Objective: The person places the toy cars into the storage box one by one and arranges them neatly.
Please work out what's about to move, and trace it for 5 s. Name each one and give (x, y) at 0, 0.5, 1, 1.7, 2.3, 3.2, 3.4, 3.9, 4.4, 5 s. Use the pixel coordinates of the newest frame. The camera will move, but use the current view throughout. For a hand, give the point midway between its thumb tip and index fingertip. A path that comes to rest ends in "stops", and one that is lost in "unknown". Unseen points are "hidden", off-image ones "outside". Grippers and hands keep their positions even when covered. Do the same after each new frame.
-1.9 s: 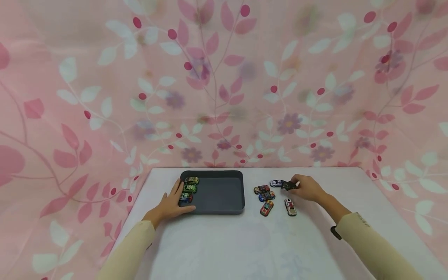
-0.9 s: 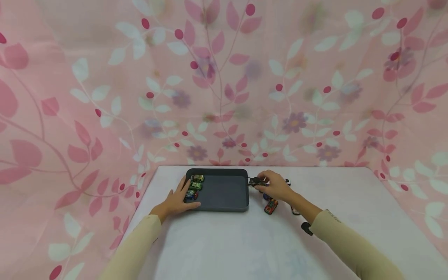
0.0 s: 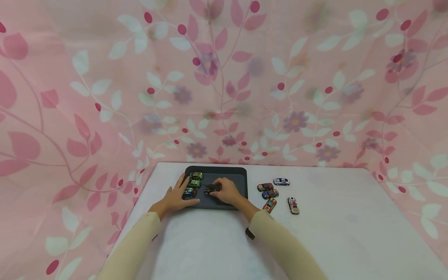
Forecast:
right hand: (210, 191) (208, 192) (209, 192) (208, 192) (208, 191) (211, 179) (219, 172) (254, 168) (280, 172) (291, 175)

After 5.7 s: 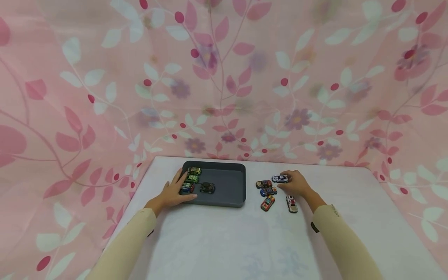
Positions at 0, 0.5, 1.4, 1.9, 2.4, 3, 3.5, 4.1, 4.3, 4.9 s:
white and blue toy car: (280, 178) (281, 178) (264, 159) (243, 159) (222, 168) (212, 176) (210, 178) stops
right hand: (279, 180) (279, 180) (264, 163) (241, 161) (222, 170) (212, 178) stops

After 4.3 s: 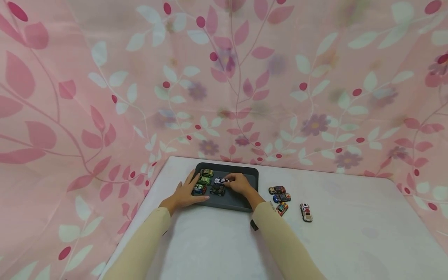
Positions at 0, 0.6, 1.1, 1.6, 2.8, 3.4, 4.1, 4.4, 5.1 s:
blue multicolored toy car: (281, 198) (281, 198) (281, 198) (281, 198) (281, 198) (283, 198) (286, 198) (291, 196) (293, 187)
right hand: (222, 182) (223, 180) (249, 160) (291, 164) (310, 180) (285, 195) (287, 200) (293, 199) (294, 190)

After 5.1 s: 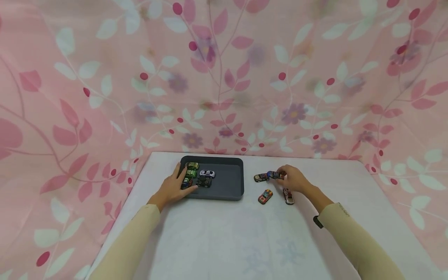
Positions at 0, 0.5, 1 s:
blue multicolored toy car: (275, 175) (268, 160) (244, 151)
right hand: (276, 177) (269, 164) (244, 154)

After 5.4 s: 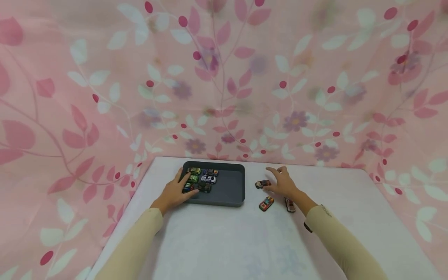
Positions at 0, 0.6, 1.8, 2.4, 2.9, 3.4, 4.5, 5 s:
black, red and yellow toy car: (262, 184) (264, 184) (257, 170) (238, 177) (229, 187) stops
right hand: (264, 179) (256, 189) (256, 174) (237, 180) (228, 191) (226, 192) (235, 176) (261, 171)

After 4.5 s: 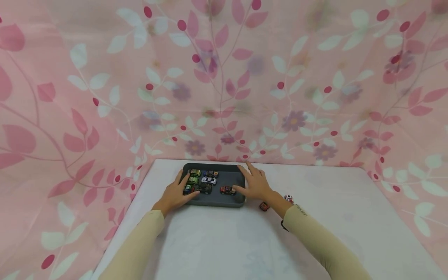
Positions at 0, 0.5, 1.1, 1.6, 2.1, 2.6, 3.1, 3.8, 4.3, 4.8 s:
orange toy car: (265, 206) (265, 206) (265, 206) (267, 201) (264, 197) (262, 189) (259, 180) (237, 173) (229, 178) (227, 182)
right hand: (235, 176) (261, 171) (269, 183) (258, 200) (258, 199) (262, 191) (261, 184) (235, 176) (228, 180) (226, 182)

